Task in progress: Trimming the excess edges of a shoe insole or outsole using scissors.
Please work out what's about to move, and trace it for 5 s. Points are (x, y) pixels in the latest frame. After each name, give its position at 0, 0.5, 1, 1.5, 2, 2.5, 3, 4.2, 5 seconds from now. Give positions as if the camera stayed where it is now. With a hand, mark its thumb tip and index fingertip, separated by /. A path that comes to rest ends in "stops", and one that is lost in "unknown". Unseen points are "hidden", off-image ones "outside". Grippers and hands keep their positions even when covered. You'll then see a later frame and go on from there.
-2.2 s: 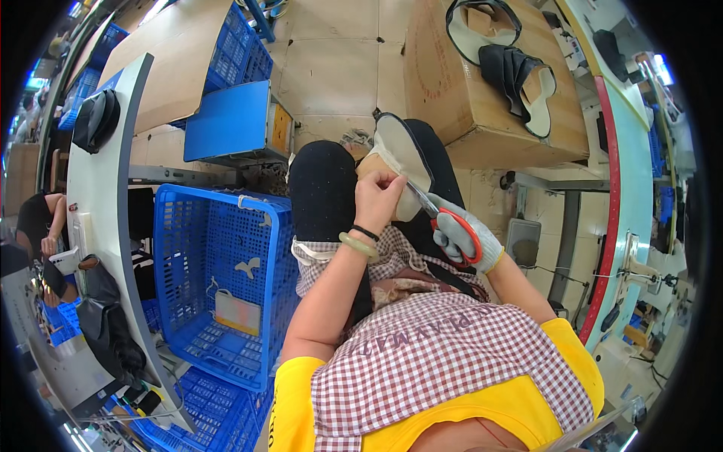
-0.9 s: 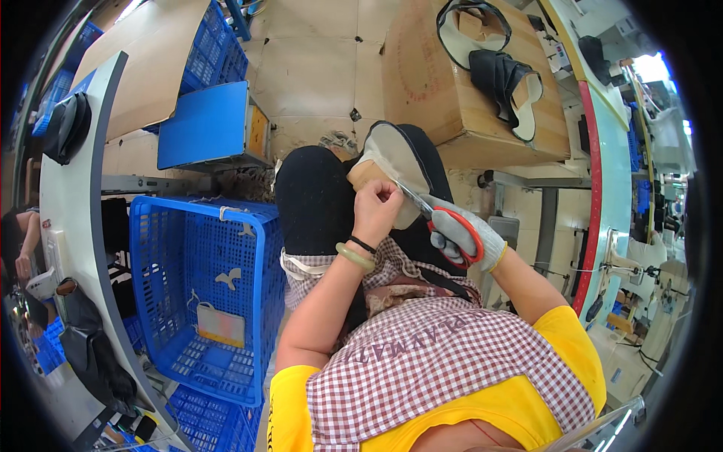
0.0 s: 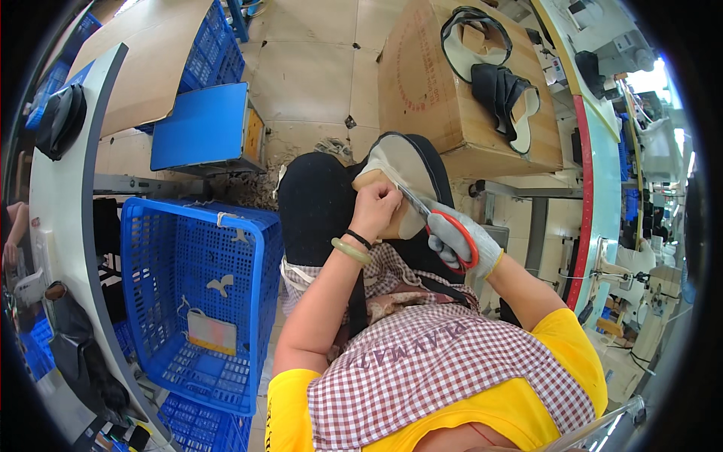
red-handled scissors: (432, 217) (427, 209) (425, 199) (420, 205) (447, 203) (437, 228) (434, 219) (428, 212) (409, 199)
black shoe upper with cream lining: (400, 179) (402, 177) (402, 170) (402, 175) (407, 193) (408, 196) (407, 190) (398, 195) (395, 188)
left hand: (398, 191)/(398, 202) (402, 202)/(399, 210) (404, 206)/(399, 211) (384, 178)/(367, 168) (406, 190)/(401, 185) (382, 185)/(388, 190) (379, 180)/(385, 188) (388, 199)/(387, 204) (391, 213)/(388, 216)
right hand: (433, 220)/(421, 208) (430, 210)/(418, 207) (425, 192)/(423, 207) (432, 198)/(420, 210) (456, 201)/(445, 225) (447, 230)/(434, 238) (437, 222)/(425, 224) (435, 215)/(415, 208) (406, 189)/(406, 209)

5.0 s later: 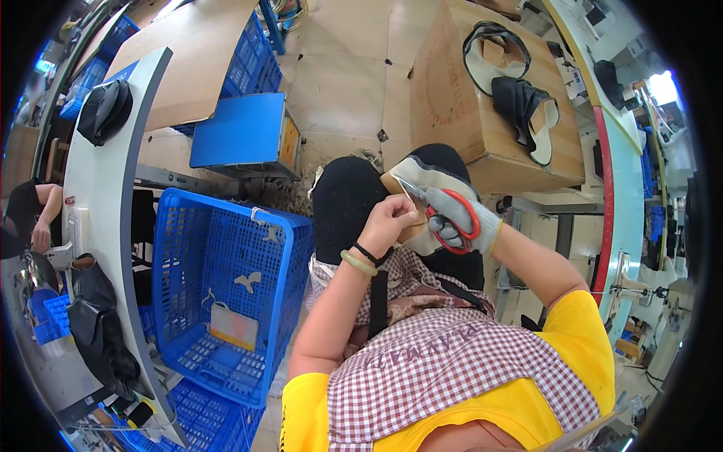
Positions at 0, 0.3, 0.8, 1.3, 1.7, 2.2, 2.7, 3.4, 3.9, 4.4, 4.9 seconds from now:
red-handled scissors: (432, 205) (431, 204) (429, 205) (412, 218) (423, 231) (454, 231) (465, 224) (501, 183) (571, 172) (542, 129) (576, 138)
black shoe upper with cream lining: (420, 194) (425, 194) (416, 197) (404, 188) (400, 186) (432, 211) (424, 217) (446, 203) (557, 141) (521, 107) (521, 107)
left hand: (415, 217)/(411, 220) (379, 183)/(380, 186) (391, 179)/(390, 187) (371, 200)/(371, 202) (404, 229)/(402, 232) (404, 259)/(406, 263) (417, 247)/(417, 233) (391, 194)/(393, 188) (477, 179)/(487, 151) (255, 231)/(247, 225) (242, 305)/(238, 309)
right hand: (429, 194)/(429, 214) (429, 207)/(419, 196) (426, 206)/(415, 200) (427, 215)/(402, 216) (440, 228)/(413, 227) (466, 228)/(446, 231) (461, 241)/(455, 217) (490, 191)/(496, 165) (564, 163)/(563, 155) (536, 124)/(531, 128) (572, 119)/(573, 116)

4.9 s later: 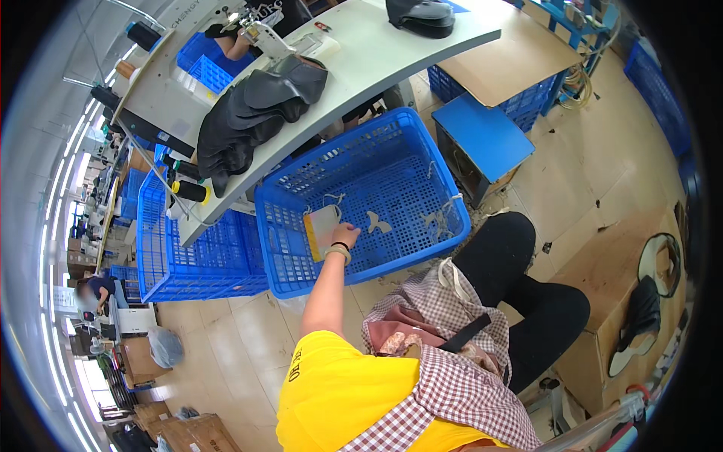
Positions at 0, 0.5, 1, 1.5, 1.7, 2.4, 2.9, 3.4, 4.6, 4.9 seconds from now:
red-handled scissors: (636, 394) (648, 289) (537, 180) (403, 76) (363, 44) (353, 138) (442, 187) (501, 236) (599, 281) (563, 285)
stack of black shoe uppers: (258, 115) (258, 115) (263, 110) (265, 105) (273, 99) (282, 186) (370, 221) stops
black shoe upper with cream lining: hidden hidden hidden hidden hidden hidden hidden (433, 222) (496, 256) (509, 253)
left hand: (359, 229)/(351, 227) (226, 180)/(236, 179) (225, 144)/(235, 142) (249, 140)/(245, 136) (258, 142)/(257, 134) (307, 227)/(290, 208) (382, 262)/(379, 245) (437, 218)/(425, 204) (464, 208)/(470, 197) (487, 211)/(488, 197)
right hand: (648, 379)/(650, 379) (651, 280)/(660, 271) (528, 184)/(531, 152) (386, 86)/(402, 65) (343, 50)/(364, 35) (341, 144)/(346, 127) (430, 187)/(434, 184) (512, 244)/(493, 225) (596, 275)/(605, 276) (555, 278)/(571, 268)

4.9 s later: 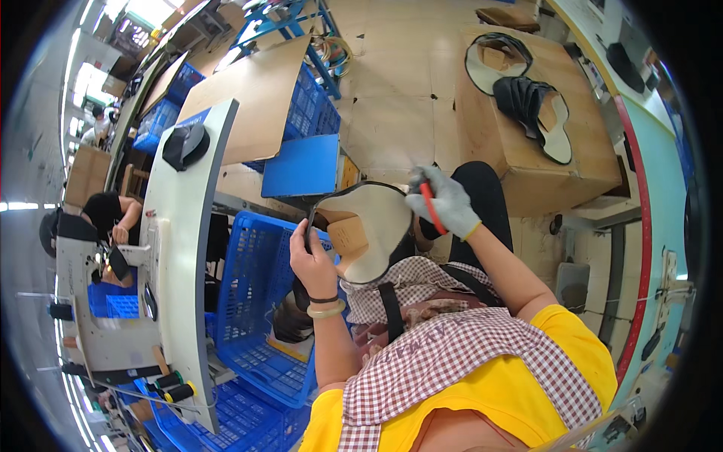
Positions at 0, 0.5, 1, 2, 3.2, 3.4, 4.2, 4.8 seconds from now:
red-handled scissors: (426, 192) (441, 181) (415, 177) (474, 147) (476, 237) (474, 248) (460, 247) (465, 260)
black shoe upper with cream lining: (359, 231) (332, 247) (376, 219) (442, 198) (413, 201) (414, 200) (424, 197) (432, 201)
left hand: (311, 231)/(306, 222) (280, 254)/(281, 248) (336, 208)/(350, 197) (395, 203)/(402, 204) (422, 217)/(420, 214) (415, 224)/(413, 222) (426, 235)/(426, 233) (441, 241)/(443, 246)
right hand: (414, 198)/(418, 176) (438, 187)/(443, 168) (396, 186)/(407, 160) (466, 153)/(478, 145) (484, 244)/(470, 225) (490, 241)/(461, 240) (472, 235)/(450, 240) (479, 248)/(455, 251)

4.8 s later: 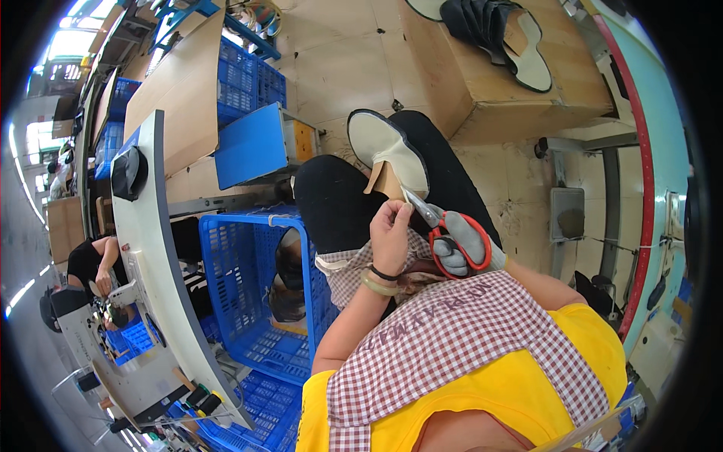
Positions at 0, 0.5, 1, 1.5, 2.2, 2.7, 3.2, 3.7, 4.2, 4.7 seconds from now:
red-handled scissors: (437, 226) (435, 218) (448, 222) (442, 222) (453, 210) (441, 201) (439, 203) (453, 204) (443, 195) (424, 202)
black shoe upper with cream lining: (389, 160) (393, 160) (405, 182) (394, 178) (406, 183) (409, 183) (405, 183) (415, 182) (410, 177) (402, 177)
left hand: (408, 206)/(411, 210) (416, 217)/(417, 220) (414, 265)/(410, 263) (390, 201)/(387, 201) (422, 209)/(421, 214) (433, 223)/(429, 220) (436, 233)/(432, 231) (445, 248)/(443, 244) (420, 205)/(393, 183) (392, 171)/(390, 166)
right hand: (451, 213)/(425, 214) (446, 205)/(423, 204) (456, 219)/(444, 207) (449, 219)/(436, 207) (461, 202)/(446, 200) (441, 195)/(439, 204) (437, 209)/(433, 196) (461, 195)/(450, 202) (448, 194)/(436, 188) (438, 191)/(427, 211)

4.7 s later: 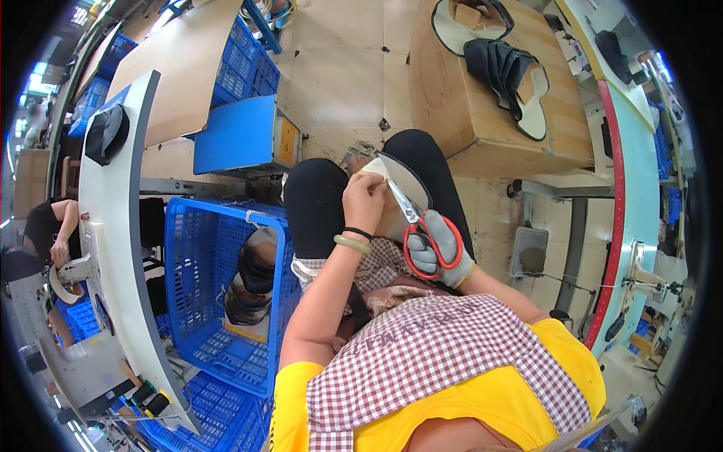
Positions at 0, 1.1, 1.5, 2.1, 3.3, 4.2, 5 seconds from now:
red-handled scissors: (415, 221) (432, 223) (436, 216) (433, 205) (404, 180) (390, 197) (439, 222)
black shoe upper with cream lining: (391, 194) (408, 191) (407, 189) (407, 188) (394, 187) (362, 176) (396, 205)
left hand: (383, 187)/(382, 182) (393, 193)/(392, 194) (394, 193)/(394, 198) (396, 199)/(394, 199) (372, 164)/(367, 167) (380, 211)/(375, 216) (416, 265)/(411, 265)
right hand: (430, 214)/(416, 231) (439, 227)/(424, 213) (447, 216)/(428, 205) (439, 207)/(426, 201) (406, 182)/(400, 173) (406, 190)/(380, 197) (460, 217)/(435, 238)

